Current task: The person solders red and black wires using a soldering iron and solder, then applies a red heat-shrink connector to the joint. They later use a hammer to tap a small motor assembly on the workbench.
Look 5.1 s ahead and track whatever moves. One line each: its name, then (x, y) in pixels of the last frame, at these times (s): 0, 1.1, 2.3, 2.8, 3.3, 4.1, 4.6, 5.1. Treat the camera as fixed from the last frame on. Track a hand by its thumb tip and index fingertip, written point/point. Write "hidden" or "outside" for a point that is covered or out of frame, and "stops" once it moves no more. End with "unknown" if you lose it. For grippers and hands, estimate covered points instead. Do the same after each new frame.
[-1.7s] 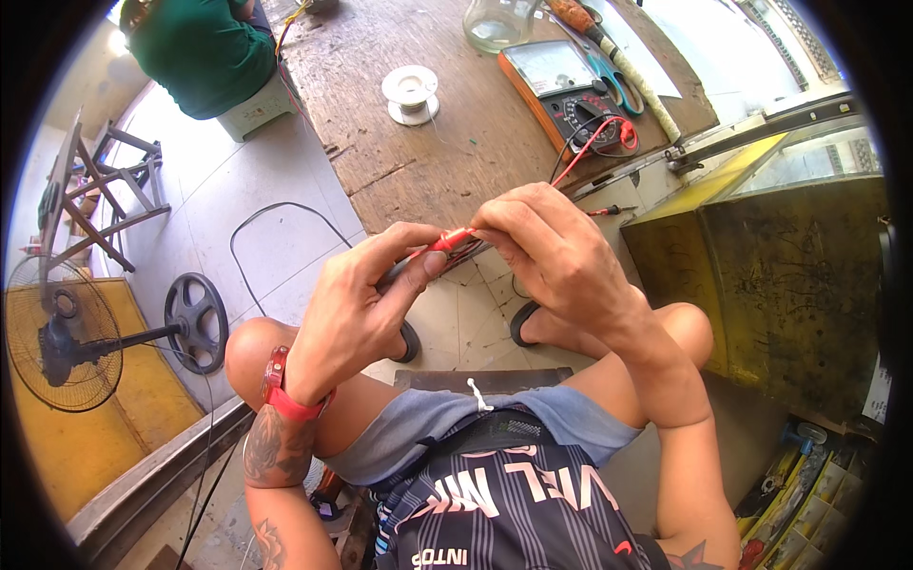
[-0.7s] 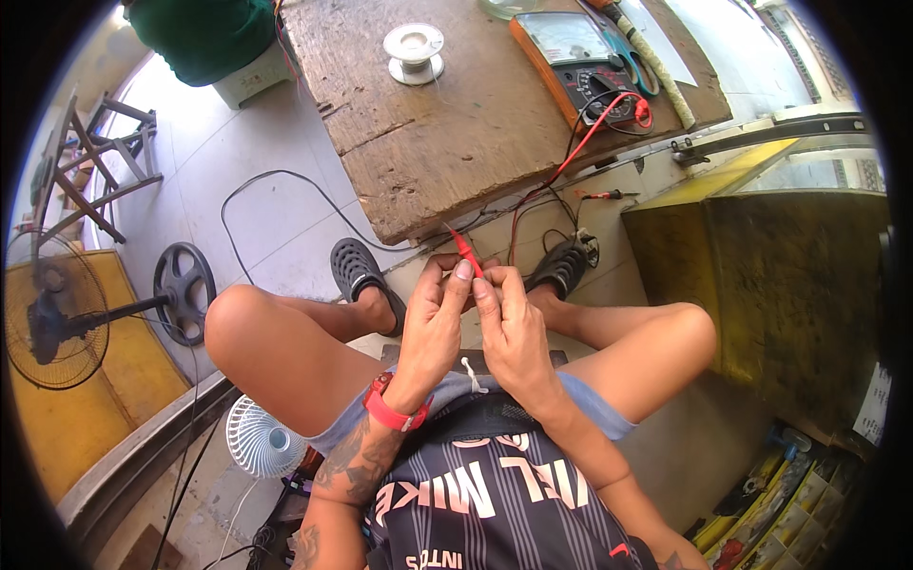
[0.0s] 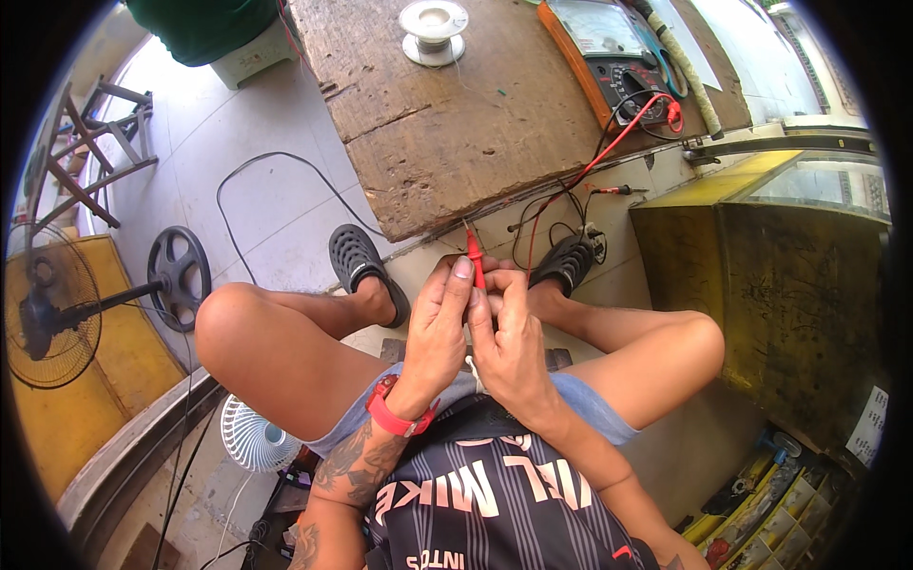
red and black multimeter test probes: (475, 256) (478, 263) (476, 253) (474, 248) (470, 254) (401, 270) (486, 274) (517, 304)
orange and black analog multimeter: (611, 60) (611, 60) (611, 60) (611, 60) (611, 60) (611, 60) (608, 55) (778, 91)
left hand: (459, 263)/(491, 264) (468, 267)/(496, 271) (470, 257)/(491, 261) (463, 253)/(484, 257) (465, 260)/(478, 247) (403, 285)/(446, 271) (490, 298)/(475, 273) (517, 317)/(543, 283)
right hand: (475, 295)/(484, 277) (482, 297)/(487, 274) (481, 285)/(485, 263) (479, 281)/(484, 262) (493, 314)/(501, 287) (515, 243)/(517, 222) (564, 93)/(624, 48) (764, 109)/(787, 96)

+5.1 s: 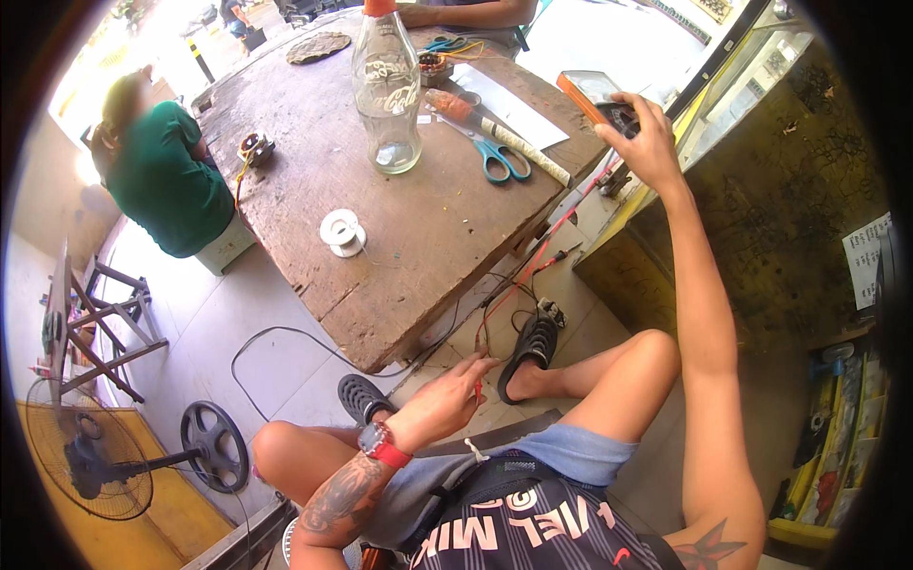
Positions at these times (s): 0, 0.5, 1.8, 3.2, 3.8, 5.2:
orange and black analog multimeter: (601, 104) (545, 98) hidden (540, 98) stops
copper-wound motor stator with lead wires: (432, 67) (432, 67) (531, 67) (425, 226) (426, 228) (391, 242)
white solder wire spool: (342, 232) (342, 232) (342, 232) (343, 180) (272, 73) (273, 100)
left hand: (481, 397)/(491, 365) (455, 418)/(479, 403) (456, 348)/(448, 274) (339, 209)/(357, 159) (289, 76)/(271, 65) (383, 295)/(380, 245)
right hand: (594, 132)/(612, 99) (550, 118)/(556, 91) (577, 103)/(559, 86) (471, 246)/(449, 232) (441, 286)/(442, 232) (431, 292)/(433, 183)

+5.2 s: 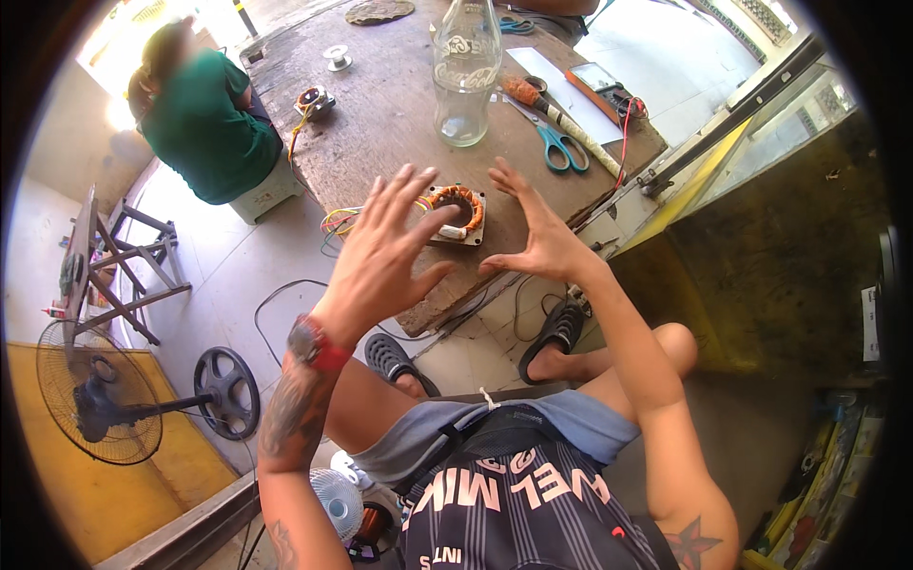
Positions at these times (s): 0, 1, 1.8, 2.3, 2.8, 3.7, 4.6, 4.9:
copper-wound motor stator with lead wires: (454, 214) (402, 250) (391, 203) (390, 211) (401, 214) (393, 217) (387, 222) (388, 225)
stick mallet with orange head and pale handle: (562, 121) (562, 121) (712, 83) (545, 209) (504, 302) (509, 309) (571, 354) (482, 296)
left hand: (438, 264)/(443, 215) (324, 246)/(413, 219) (318, 200)/(381, 155) (327, 194)/(374, 161) (350, 208)/(393, 162) (338, 207)/(376, 165) (335, 211)/(372, 176) (340, 208)/(371, 172)
right hand: (483, 267)/(499, 163) (425, 278)/(425, 178) (692, 68)/(697, 51) (538, 221)/(551, 179) (491, 325)/(492, 279) (486, 322)/(501, 272) (506, 346)/(497, 313) (492, 328)/(485, 295)

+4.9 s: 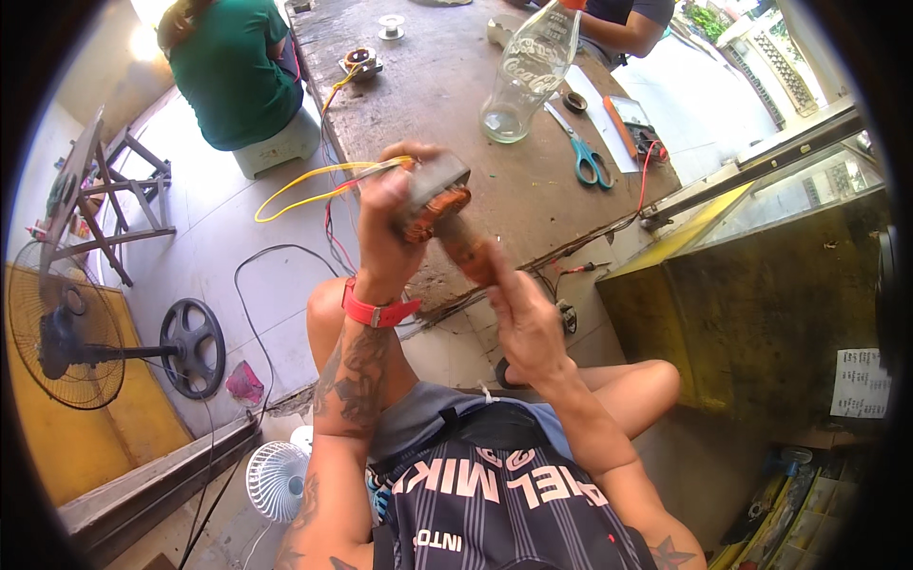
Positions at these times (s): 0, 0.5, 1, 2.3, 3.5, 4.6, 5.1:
copper-wound motor stator with lead wires: (432, 198) (389, 190) (428, 212) (418, 217) (441, 223) (497, 244) (448, 222)
stick mallet with orange head and pale handle: (499, 289) (518, 313) (484, 306) (521, 319) (502, 314) (668, 231) (642, 446)
left hand: (390, 169)/(424, 142) (324, 168)/(378, 140) (386, 197)/(418, 159) (372, 191)/(379, 181) (407, 202)/(438, 171) (412, 200)/(515, 186) (372, 210)/(435, 153)
right hand: (506, 322)/(508, 288) (513, 339)/(525, 292) (503, 323)/(496, 275) (508, 330)/(503, 305) (493, 326)/(511, 265) (620, 234)/(656, 186) (566, 397)/(596, 350)

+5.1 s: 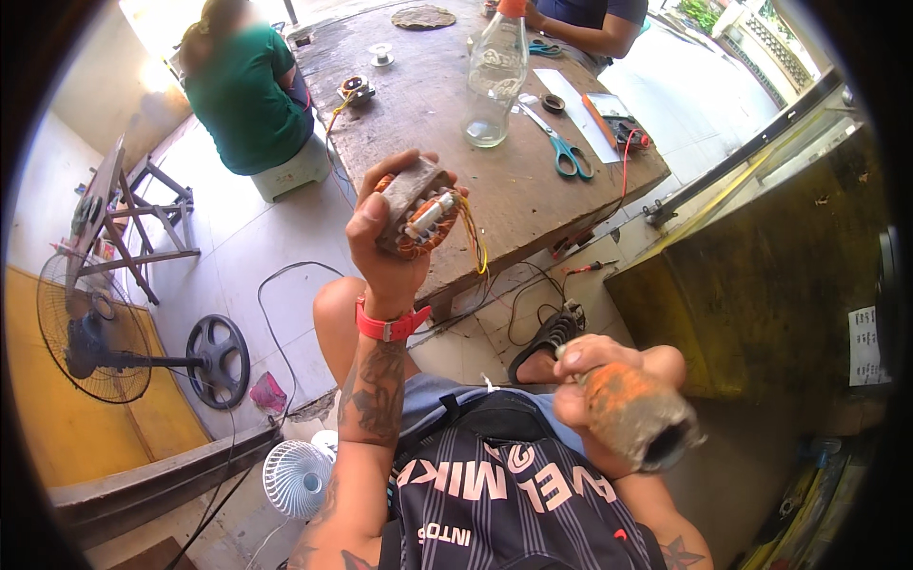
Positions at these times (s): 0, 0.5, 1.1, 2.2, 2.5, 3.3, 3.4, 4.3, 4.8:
copper-wound motor stator with lead wires: (419, 209) (427, 211) (398, 214) (386, 216) (392, 229) (428, 244) (429, 258) (443, 233) (437, 240)
stick mallet with orange head and pale handle: (606, 395) (585, 350) (525, 307) (531, 325) (595, 404) (509, 255) (548, 218) (539, 321) (525, 334)
left hand: (355, 203)/(407, 155) (378, 198)/(423, 152) (312, 212)/(394, 156) (300, 229)/(374, 168) (340, 232)/(382, 188) (391, 221)/(419, 187) (390, 245)/(421, 214) (379, 193)/(440, 196) (377, 219)/(424, 193)
right hand: (538, 358)/(551, 304) (523, 338)/(524, 324) (511, 322)/(522, 278) (501, 333)/(531, 284) (500, 379)/(501, 332) (464, 269)/(479, 206) (503, 230)/(515, 182) (517, 333)/(534, 282) (511, 337)/(507, 302)

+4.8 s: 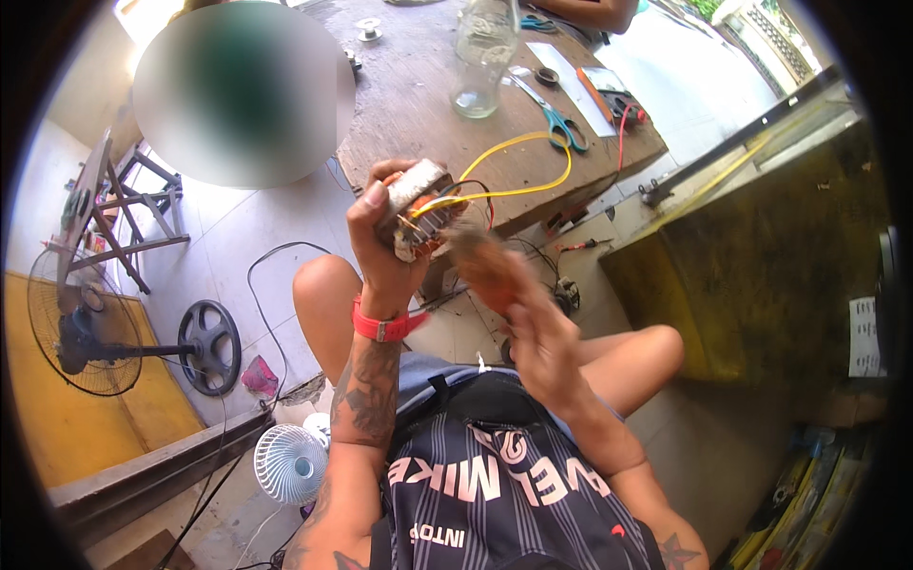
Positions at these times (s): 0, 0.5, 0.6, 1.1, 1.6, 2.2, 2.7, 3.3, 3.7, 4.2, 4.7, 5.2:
copper-wound motor stator with lead wires: (422, 209) (408, 214) (409, 211) (395, 230) (416, 237) (446, 237) (456, 221) (351, 115) (384, 11) (472, 25) (465, 45) (465, 64)
stick mallet with orange head and pale handle: (516, 309) (489, 293) (516, 289) (529, 276) (541, 106) (550, 117) stops
glass Coca-Cola bottle with orange neck: (485, 48) (485, 48) (485, 48) (485, 48) (485, 48) (485, 48) (485, 48) (470, 41) (420, 91) (456, 79) (460, 107) (460, 126)
left hand: (359, 189)/(409, 161) (341, 186)/(401, 164) (325, 200)/(400, 169) (323, 204)/(400, 181) (359, 195)/(447, 193) (403, 177)/(453, 188) (388, 220)/(480, 224) (269, 102)/(356, 73) outside outside (498, 70)/(452, 19) (489, 109)/(455, 44)
right hand: (501, 312)/(497, 274) (486, 300)/(498, 242) (495, 297)/(517, 235) (529, 273)/(531, 220) (515, 102)/(522, 73) (461, 246)/(457, 180) (462, 272)/(474, 168) (425, 64)/(478, 16) (400, 142)/(437, 65) (447, 35)/outside (429, 135)/(475, 62) (433, 156)/(470, 80)

